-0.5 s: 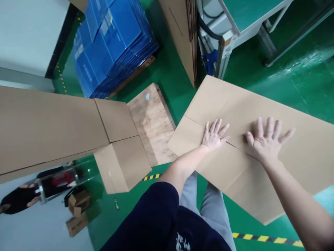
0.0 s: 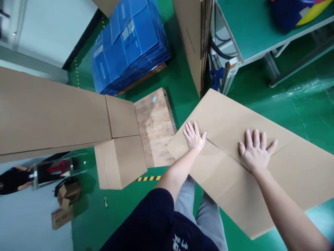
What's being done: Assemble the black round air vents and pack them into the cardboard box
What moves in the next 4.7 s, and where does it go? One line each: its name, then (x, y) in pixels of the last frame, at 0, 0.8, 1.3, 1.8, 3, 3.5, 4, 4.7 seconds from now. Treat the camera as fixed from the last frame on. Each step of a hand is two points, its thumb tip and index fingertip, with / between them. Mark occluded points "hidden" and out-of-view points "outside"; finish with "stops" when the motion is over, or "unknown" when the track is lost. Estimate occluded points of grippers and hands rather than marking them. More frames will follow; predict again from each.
large brown cardboard box: (243, 160) (237, 157) (229, 149) hidden (215, 146) (237, 147) (240, 155) (245, 155)
blue and orange tape dispenser: (297, 13) (297, 13) (211, 96) (180, 126) (193, 136) (196, 135) (197, 136) (309, 208)
left hand: (204, 133)/(194, 123) (225, 139)/(220, 126) (228, 142)/(224, 128) unknown
right hand: (242, 143)/(247, 131) (241, 106)/(239, 98) (224, 130)/(218, 115) (185, 133)/(193, 131) (192, 136)/(201, 137) (196, 138)/(207, 142) (194, 138)/(203, 140) (299, 208)/(311, 212)

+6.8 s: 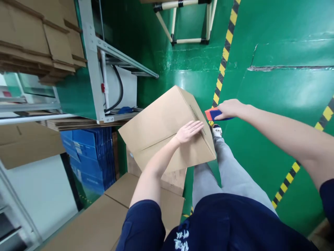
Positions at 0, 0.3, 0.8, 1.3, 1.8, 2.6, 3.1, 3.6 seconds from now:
large brown cardboard box: (167, 132) (167, 134) (173, 131) (165, 130) (158, 131) (170, 130) (167, 130) (170, 124)
blue and orange tape dispenser: (216, 114) (235, 114) (246, 113) (223, 117) (199, 110) (195, 113) (215, 144) (226, 152)
left hand: (195, 132)/(201, 126) (210, 132)/(202, 127) (217, 105)/(216, 103) (205, 97)/(211, 106) (188, 91)/(191, 99) (171, 74)/(167, 71) (165, 74)/(166, 82) (173, 98)/(169, 91)
right hand: (214, 120)/(221, 114) (216, 120)/(218, 120) (246, 118)/(245, 118) (221, 123)/(225, 122) (196, 114)/(202, 115) (190, 115)/(198, 120) (211, 146)/(217, 149) (223, 156)/(230, 158)

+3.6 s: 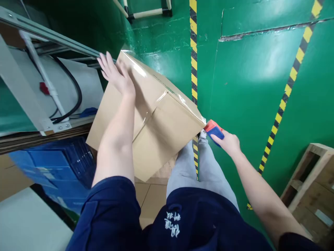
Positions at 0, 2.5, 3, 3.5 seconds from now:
large brown cardboard box: (146, 117) (157, 116) (163, 110) (146, 123)
blue and orange tape dispenser: (214, 132) (177, 179) (202, 183) (167, 185)
left hand: (133, 78)/(131, 74) (116, 142)/(117, 146) (117, 142)/(116, 142) (115, 147)/(110, 146)
right hand: (213, 137)/(220, 137) (183, 181)/(189, 176) (206, 185)/(213, 181) (164, 187)/(174, 177)

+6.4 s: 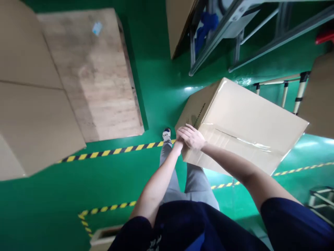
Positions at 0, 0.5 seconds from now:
large brown cardboard box: (240, 129) (257, 134)
right hand: (184, 138)/(178, 131) (239, 143)/(235, 135)

